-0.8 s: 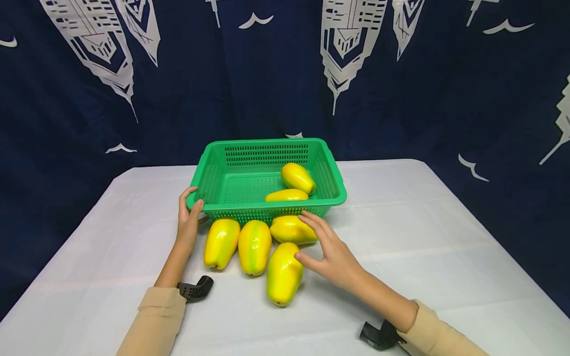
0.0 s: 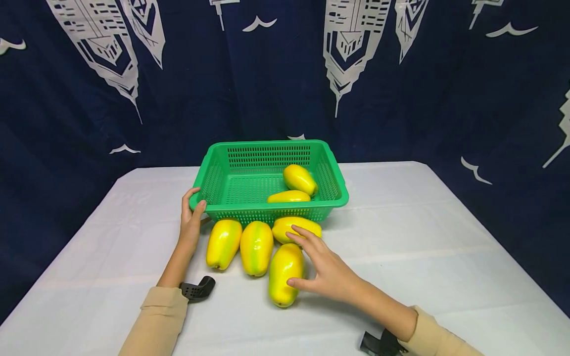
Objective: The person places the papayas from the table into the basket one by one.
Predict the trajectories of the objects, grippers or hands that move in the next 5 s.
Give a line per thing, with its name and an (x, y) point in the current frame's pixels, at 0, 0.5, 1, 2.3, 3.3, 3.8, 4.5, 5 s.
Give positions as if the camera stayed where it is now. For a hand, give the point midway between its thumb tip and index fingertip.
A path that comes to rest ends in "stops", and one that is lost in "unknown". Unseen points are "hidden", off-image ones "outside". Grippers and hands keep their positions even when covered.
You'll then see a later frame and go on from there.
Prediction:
yellow papaya: (286, 275) (286, 275) (287, 276) (288, 276) (289, 271) (295, 258) (309, 237) (316, 227)
right hand: (293, 257) (287, 270) (286, 275) (287, 281) (289, 276) (297, 261) (312, 240) (319, 230)

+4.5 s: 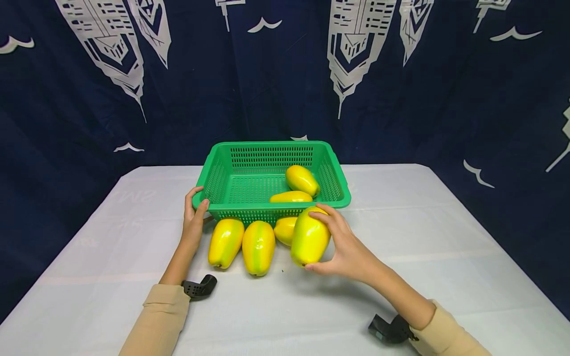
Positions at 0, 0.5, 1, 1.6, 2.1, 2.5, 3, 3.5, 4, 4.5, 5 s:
yellow papaya: (311, 237) (318, 228) (324, 218) (330, 206) (331, 193) (329, 187) (325, 183) (320, 186) stops
right hand: (314, 240) (321, 230) (328, 221) (335, 206) (337, 191) (335, 182) (330, 178) (332, 184) (336, 190) stops

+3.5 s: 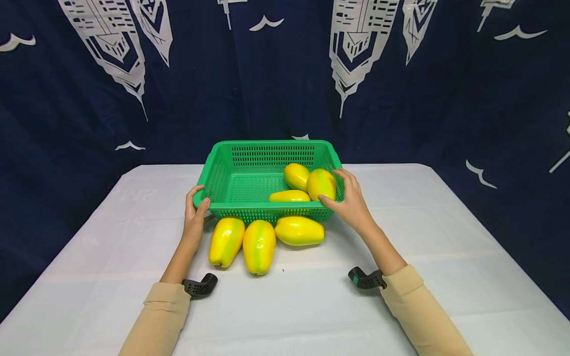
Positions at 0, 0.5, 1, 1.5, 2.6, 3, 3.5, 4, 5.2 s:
right hand: (333, 183) (337, 190) (339, 191) (335, 193) (311, 223) (309, 226) stops

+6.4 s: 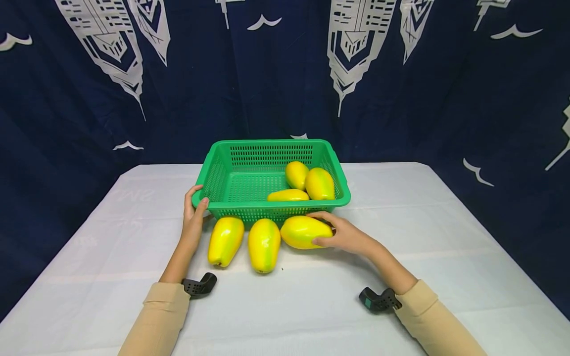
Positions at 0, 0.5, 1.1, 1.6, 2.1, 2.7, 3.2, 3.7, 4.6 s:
yellow papaya: (306, 232) (308, 233) (307, 231) (310, 226) (314, 219) (321, 204) (330, 189) (338, 179) (331, 183)
right hand: (316, 228) (317, 229) (317, 226) (321, 221) (327, 215) (335, 200) (345, 187) (353, 180) (345, 184)

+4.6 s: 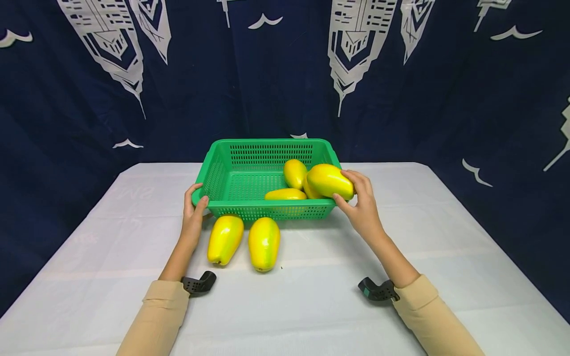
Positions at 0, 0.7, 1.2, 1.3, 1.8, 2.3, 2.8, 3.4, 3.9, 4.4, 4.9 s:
yellow papaya: (330, 182) (317, 184) stops
right hand: (344, 183) (338, 187) (337, 190) (337, 190) (337, 186) (328, 190) (313, 203) (299, 217) (288, 232) (284, 236) (273, 233)

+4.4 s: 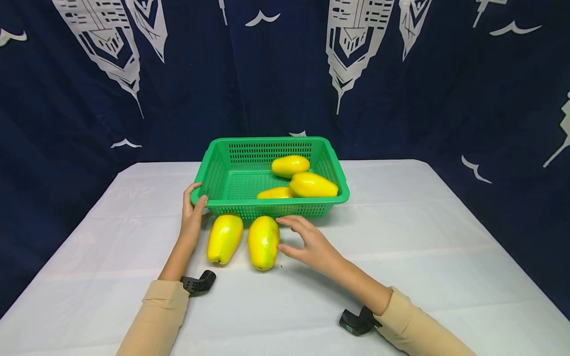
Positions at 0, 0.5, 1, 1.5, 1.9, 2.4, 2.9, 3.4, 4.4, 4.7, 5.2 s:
right hand: (284, 235) (272, 231) (266, 235) (267, 237) (267, 239) (263, 243) (263, 245) (266, 241) stops

